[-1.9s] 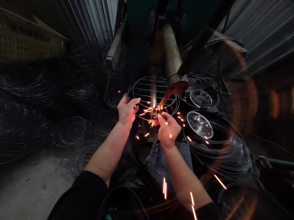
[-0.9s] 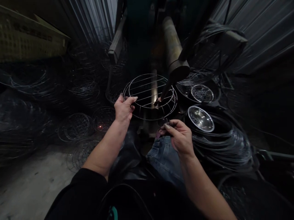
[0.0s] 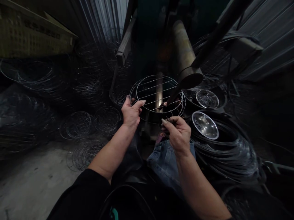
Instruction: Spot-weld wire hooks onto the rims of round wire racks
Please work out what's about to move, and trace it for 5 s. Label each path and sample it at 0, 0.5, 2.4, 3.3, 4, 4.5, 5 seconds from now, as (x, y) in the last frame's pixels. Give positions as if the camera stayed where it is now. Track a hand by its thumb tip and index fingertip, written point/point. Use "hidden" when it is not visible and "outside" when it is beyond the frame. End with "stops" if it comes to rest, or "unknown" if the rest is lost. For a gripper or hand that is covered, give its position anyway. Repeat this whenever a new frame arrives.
left hand: (146, 100)/(136, 95) (148, 100)/(135, 93) (145, 90)/(136, 85) (149, 102)/(139, 102) (147, 99)/(137, 98) (146, 97)/(137, 95) (146, 94)/(137, 95)
right hand: (164, 120)/(167, 122) (161, 118)/(160, 117) (183, 158)/(186, 156) (179, 129)/(176, 125) (165, 114)/(164, 114) (165, 112)/(165, 112) (165, 110)/(165, 110)

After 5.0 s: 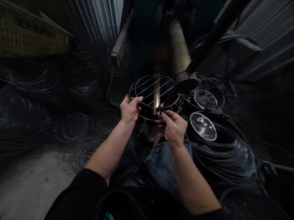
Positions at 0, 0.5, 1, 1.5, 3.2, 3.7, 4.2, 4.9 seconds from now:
round wire rack: (155, 97) (157, 97) (156, 98) (156, 106) (157, 103) (157, 103) (156, 102) (155, 105)
steel bowl of wire hooks: (204, 126) (204, 126) (204, 126) (204, 126) (204, 126) (207, 126) (185, 140) (147, 165)
left hand: (143, 97)/(134, 97) (143, 97)/(134, 96) (141, 97)/(133, 96) (145, 111)/(136, 111) (141, 112)/(142, 113) (141, 110)/(138, 111) (138, 108)/(130, 108) (138, 109)/(130, 109)
right hand: (162, 113)/(162, 113) (161, 118)/(161, 116) (180, 121)/(184, 117) (174, 124)/(176, 121) (237, 186)/(237, 185) (196, 124)/(196, 125) unknown

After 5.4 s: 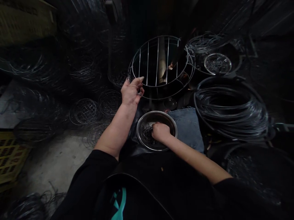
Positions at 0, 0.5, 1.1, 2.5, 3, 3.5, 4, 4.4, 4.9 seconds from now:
round wire rack: (161, 67) (159, 68) (161, 62) (159, 61) (157, 59) (158, 57) stops
left hand: (143, 74)/(135, 77) (143, 77)/(134, 79) (144, 74)/(136, 75) (143, 69)/(133, 73) (144, 66)/(132, 70) (143, 64)/(134, 67) (144, 62)/(132, 65) (145, 61)/(135, 63) (145, 59)/(135, 61)
right hand: (155, 131)/(154, 130) (155, 131)/(154, 126) (187, 121)/(191, 121) (191, 112)/(192, 109) (166, 83)/(166, 83) (167, 79)/(168, 80) (168, 78)/(169, 79) (170, 75)/(170, 78) (170, 72)/(171, 74)

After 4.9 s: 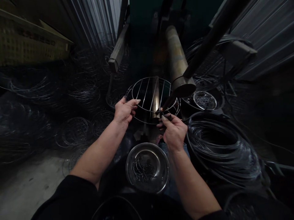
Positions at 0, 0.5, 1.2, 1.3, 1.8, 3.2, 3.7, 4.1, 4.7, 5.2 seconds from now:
left hand: (141, 100)/(132, 99) (139, 95)/(132, 97) (138, 97)/(131, 96) (137, 98)/(131, 97) (137, 98)/(131, 97) (137, 103)/(128, 102) (141, 102)/(133, 100) (142, 100)/(133, 99) (140, 98)/(131, 93) (138, 91)/(134, 89)
right hand: (163, 116)/(164, 116) (171, 122)/(173, 120) (159, 123)/(164, 122) (158, 124)/(164, 124) (182, 153)/(188, 156) (157, 122)/(157, 120) (162, 121)/(161, 120) (163, 120)/(162, 119) (163, 115)/(162, 116) (183, 155)/(183, 152)

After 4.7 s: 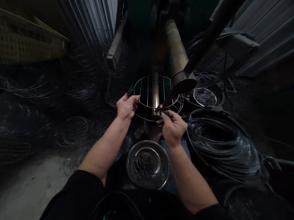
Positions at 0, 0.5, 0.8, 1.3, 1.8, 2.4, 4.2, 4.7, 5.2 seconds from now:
round wire rack: (155, 98) (155, 98) (151, 100) (152, 105) (153, 102) (153, 99) (151, 101) (152, 100) (154, 99)
left hand: (139, 95)/(130, 91) (137, 88)/(133, 86) (134, 96)/(127, 90) (137, 103)/(128, 103) (138, 104)/(129, 104) (140, 99)/(131, 97) (137, 101)/(129, 97) unknown
right hand: (162, 112)/(162, 113) (183, 152)/(183, 148) (183, 163)/(185, 157) (181, 148)/(180, 143) (162, 123)/(161, 121) (162, 118)/(162, 118) (158, 120)/(157, 118) (158, 118)/(157, 116) (161, 118)/(161, 117)

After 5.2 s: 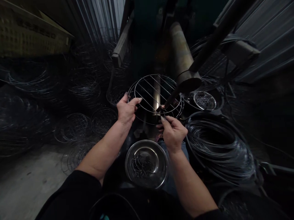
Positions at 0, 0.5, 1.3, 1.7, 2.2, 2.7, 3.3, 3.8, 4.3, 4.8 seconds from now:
round wire rack: (156, 99) (156, 97) (157, 98) (157, 98) (146, 102) (146, 103) (146, 106) (152, 105) (150, 103) (150, 101)
left hand: (142, 98)/(132, 91) (142, 95)/(134, 90) (141, 94)/(132, 89) (140, 91)/(133, 88) (133, 103)/(123, 102) (129, 95)/(122, 91) (128, 105)/(119, 101) (133, 105)/(125, 104) (133, 104)/(125, 101) (133, 102)/(127, 100)
right hand: (162, 118)/(162, 117) (162, 116)/(162, 116) (161, 118)/(160, 116) (163, 121)/(163, 116) (147, 170)/(142, 165) (157, 171)/(152, 170) (180, 154)/(182, 150) (181, 151)/(185, 149) (167, 124)/(166, 123) (163, 119)/(163, 118)

